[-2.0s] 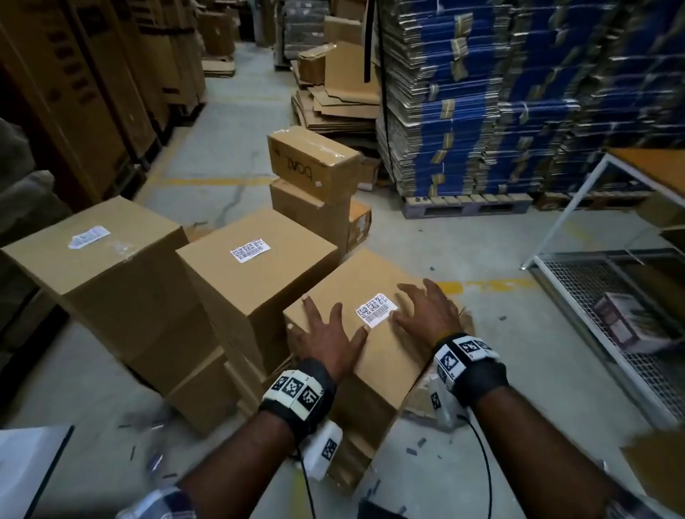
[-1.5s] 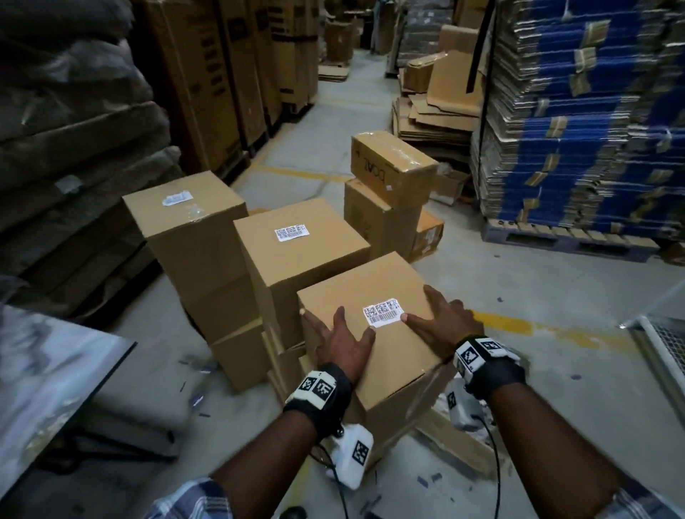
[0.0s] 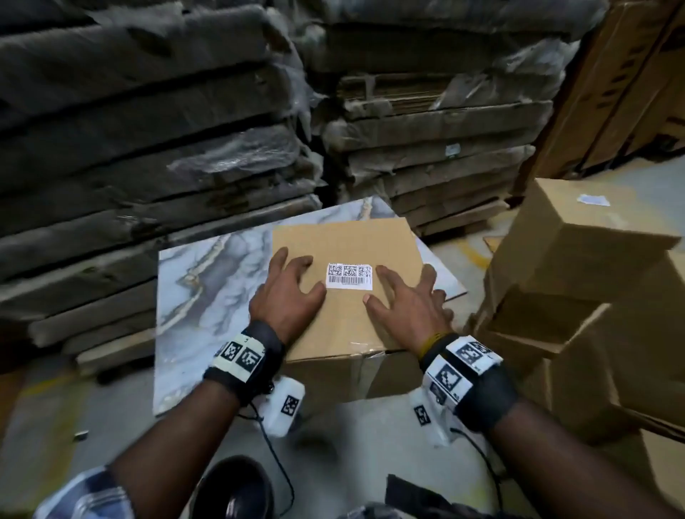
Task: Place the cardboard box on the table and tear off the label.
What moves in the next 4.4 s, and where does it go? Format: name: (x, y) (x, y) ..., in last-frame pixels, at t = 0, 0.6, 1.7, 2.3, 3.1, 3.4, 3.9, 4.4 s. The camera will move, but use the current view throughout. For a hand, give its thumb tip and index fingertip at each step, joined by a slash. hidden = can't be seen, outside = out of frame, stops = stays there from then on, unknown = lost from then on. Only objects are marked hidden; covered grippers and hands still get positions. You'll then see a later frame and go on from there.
brown cardboard box with white barcode label: (347, 302) (287, 258) (293, 246) (323, 244) stops
left hand: (321, 283)/(310, 258) (268, 249)/(259, 235) (282, 247)/(259, 235) (297, 238)/(298, 216) (301, 249)/(286, 218) stops
right hand: (370, 296)/(383, 266) (300, 249)/(309, 232) (289, 216)/(288, 199) (328, 230)/(347, 205) (316, 228)/(304, 219) stops

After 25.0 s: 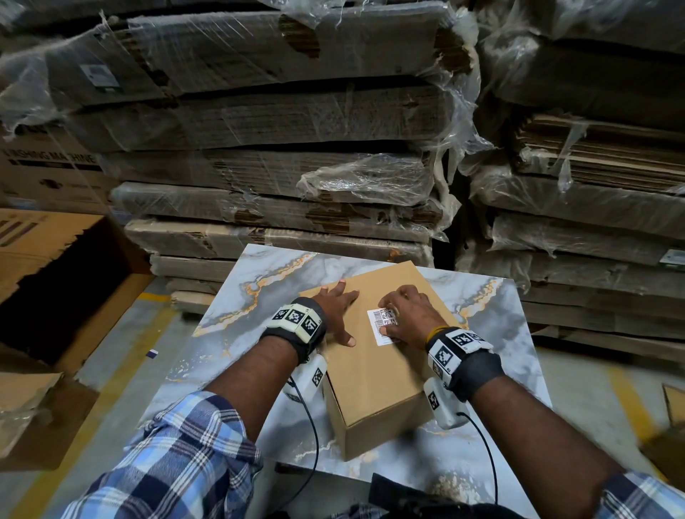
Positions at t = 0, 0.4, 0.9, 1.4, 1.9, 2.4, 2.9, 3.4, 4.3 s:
left hand: (348, 346)/(355, 291) (347, 346)/(355, 291) (348, 346)/(354, 291) (348, 346)/(355, 290) (349, 347)/(355, 291) (349, 346)/(356, 290) (349, 345)/(355, 290) (350, 345)/(355, 291) (365, 347)/(367, 304)
right hand: (383, 330)/(382, 304) (383, 331)/(385, 305) (382, 330)/(386, 305) (394, 303)/(388, 299) stops

